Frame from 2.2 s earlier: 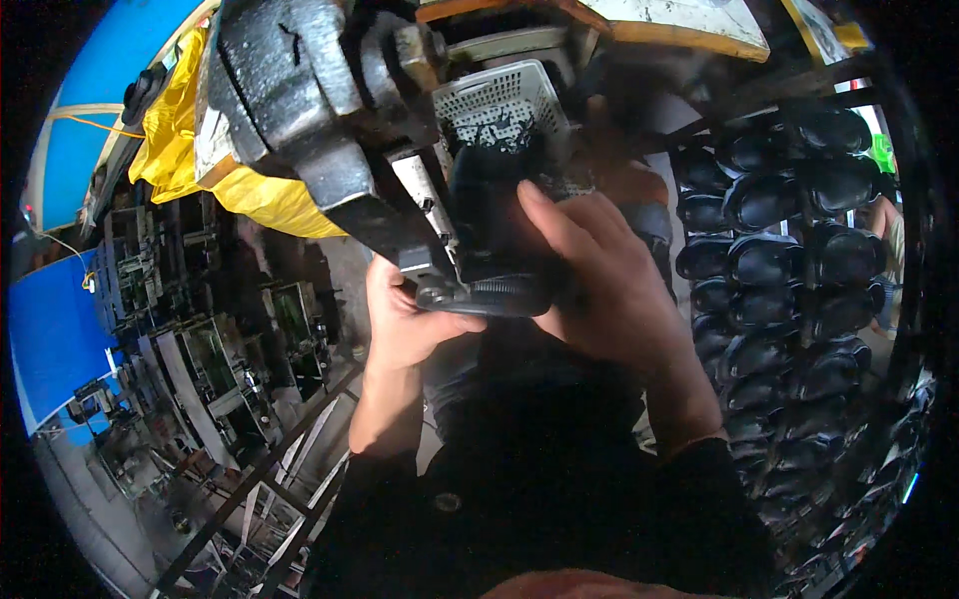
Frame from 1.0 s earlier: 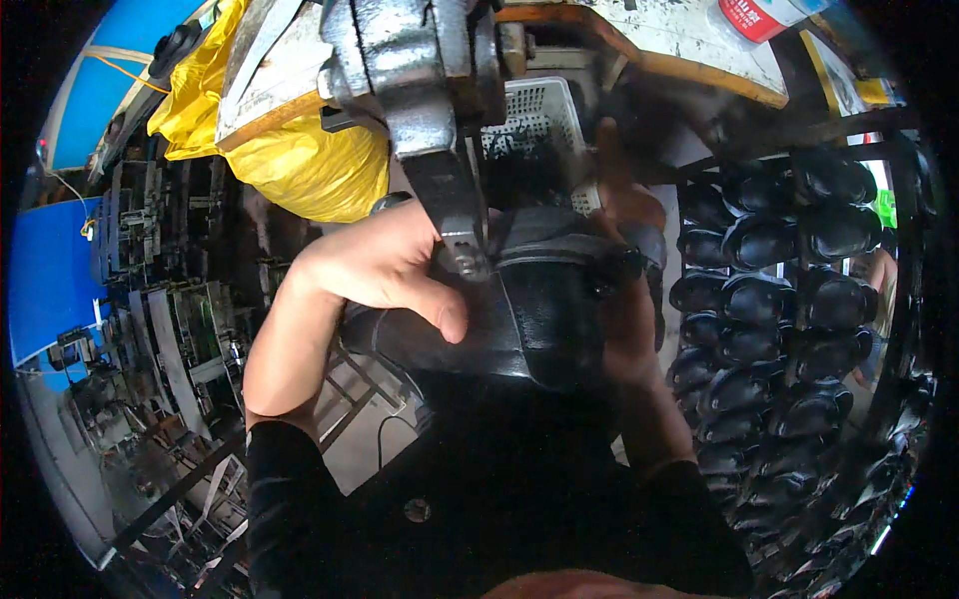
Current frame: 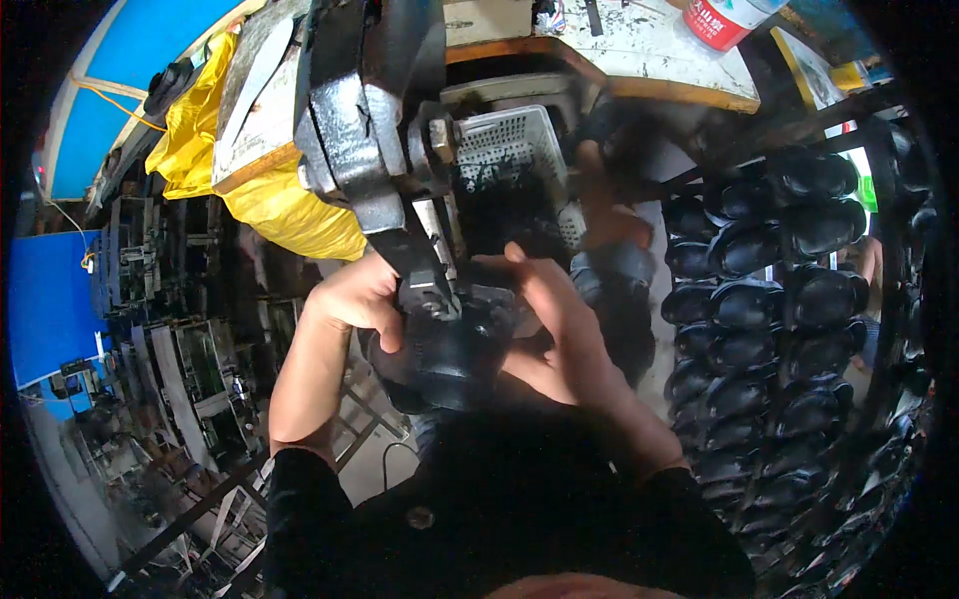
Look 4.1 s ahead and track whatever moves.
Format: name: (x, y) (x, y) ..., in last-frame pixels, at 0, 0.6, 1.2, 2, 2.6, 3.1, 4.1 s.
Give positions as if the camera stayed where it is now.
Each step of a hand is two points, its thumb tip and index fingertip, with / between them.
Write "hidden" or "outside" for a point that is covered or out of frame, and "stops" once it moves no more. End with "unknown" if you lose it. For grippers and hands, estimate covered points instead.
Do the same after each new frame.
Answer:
black perforated leather shoe: (447, 341) (428, 342) (487, 275) (532, 318) (552, 346) (655, 479) hidden
left hand: (392, 355)/(451, 282) (398, 342)/(438, 272) (442, 272)/(446, 234) (463, 327)/(501, 335) (478, 322)/(525, 332) (611, 393)/(629, 381) (548, 331)/(560, 318)
right hand: (493, 358)/(501, 254) (482, 354)/(474, 252) (550, 310)/(546, 263) (611, 309)/(640, 228) (630, 365)/(669, 304) (710, 513)/(709, 495) (678, 431)/(669, 426)

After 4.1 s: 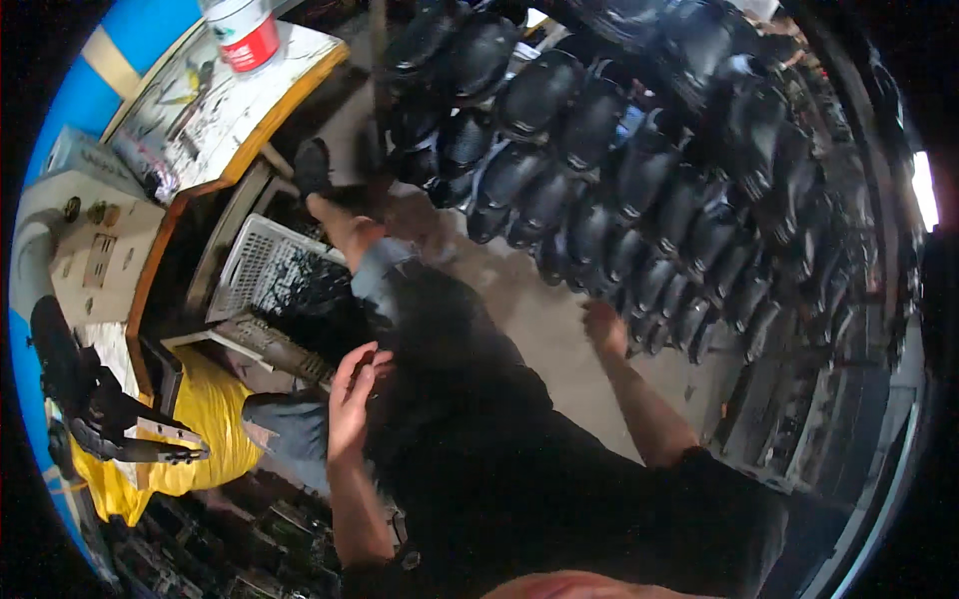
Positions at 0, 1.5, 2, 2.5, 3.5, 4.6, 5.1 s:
black perforated leather shoe: hidden (310, 322) (304, 326) (318, 324) (278, 322) (244, 389) (275, 380)
left hand: (363, 369)/(367, 350) (277, 414)/(231, 373) (284, 436)/(197, 386) (270, 418)/(261, 423) (227, 444)/(211, 439) (234, 480)/(216, 475) (251, 456)/(236, 427)
right hand: (590, 298)/(583, 301) (420, 239)/(406, 224) (414, 217)/(402, 175) (408, 246)/(398, 218) (406, 166)/(373, 143) (308, 333)/(287, 283) (328, 371)/(300, 341)

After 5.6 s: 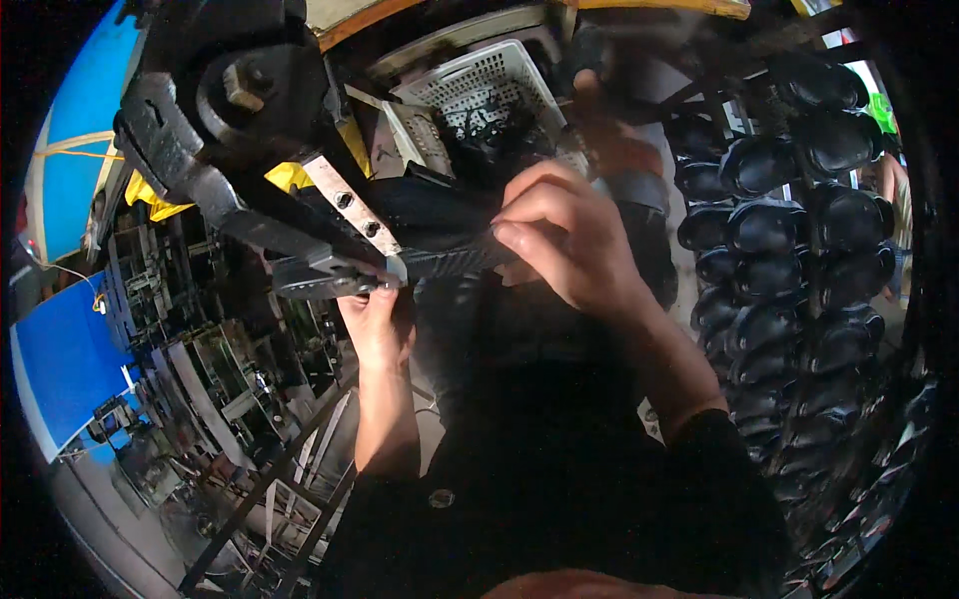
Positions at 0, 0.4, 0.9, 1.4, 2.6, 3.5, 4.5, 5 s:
black perforated leather shoe: (427, 232) (430, 232) (516, 223) (489, 226) (394, 241) (477, 240) (554, 168) (405, 223)
left hand: (393, 284)/(366, 246) (385, 294)/(366, 258) (428, 291)/(427, 238) (392, 284)/(402, 252) (416, 302)/(335, 231) (449, 303)/(402, 216) (391, 270)/(412, 211) (293, 307)/(274, 272)
right hand: (505, 236)/(511, 221) (536, 217)/(537, 198) (641, 269)/(647, 168) (612, 260)/(590, 151) (468, 275)/(456, 186) (551, 295)/(568, 188) (716, 236)/(752, 41) (519, 284)/(539, 109)

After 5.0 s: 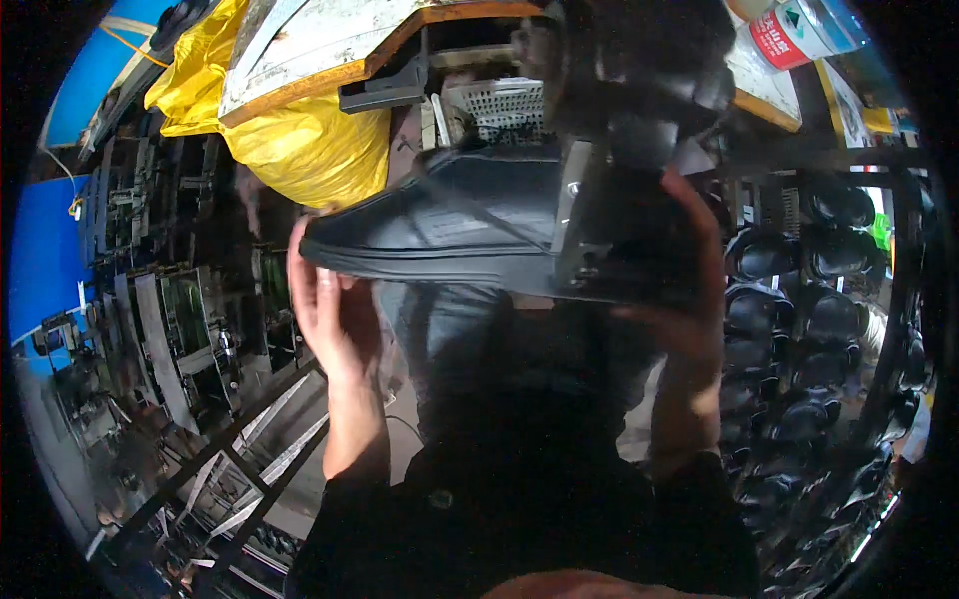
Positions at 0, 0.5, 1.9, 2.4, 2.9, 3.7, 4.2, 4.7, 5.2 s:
black perforated leather shoe: (509, 225) (544, 238) (619, 242) (568, 224) (536, 211) (541, 225) (540, 222) (576, 243) (572, 269)
left hand: (332, 272)/(314, 228) (524, 300)/(516, 159) (557, 309)/(494, 185) (577, 318)/(529, 166) (551, 295)/(501, 193) (536, 298)/(494, 180) (425, 247)/(437, 198) (519, 279)/(486, 194) (543, 274)/(542, 220)
right hand: (609, 312)/(662, 172) (567, 304)/(593, 169) (731, 294)/(757, 230) (578, 266)/(577, 216) (557, 259)/(562, 207) (557, 245)/(562, 200) (627, 286)/(640, 220) (581, 282)/(612, 221) (588, 306)/(627, 223)

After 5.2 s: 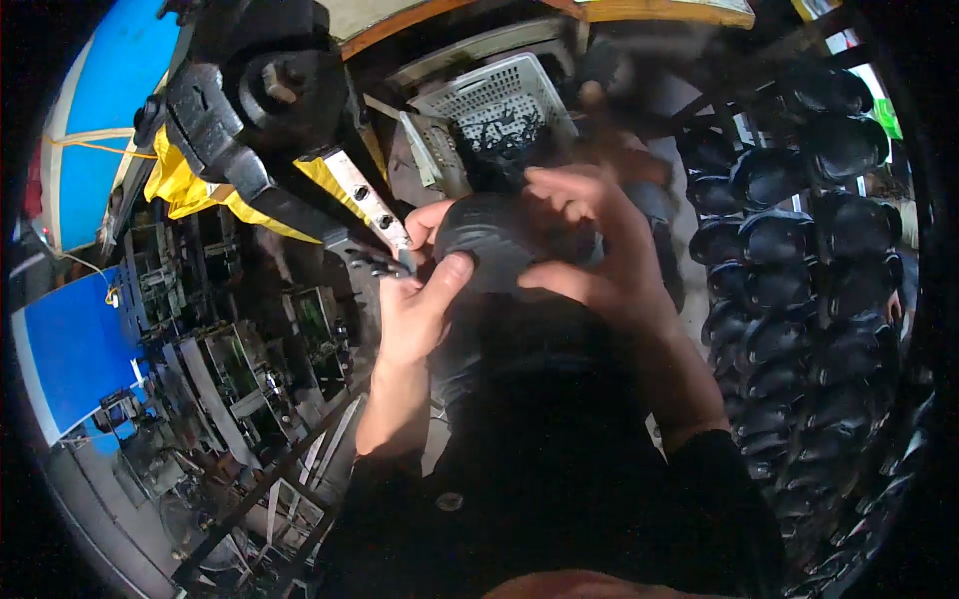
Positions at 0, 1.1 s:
black perforated leather shoe: (498, 247) (686, 171)
left hand: (470, 259)/(462, 207) (580, 285)/(589, 242)
right hand: (526, 280)/(537, 183) (692, 232)/(689, 200)

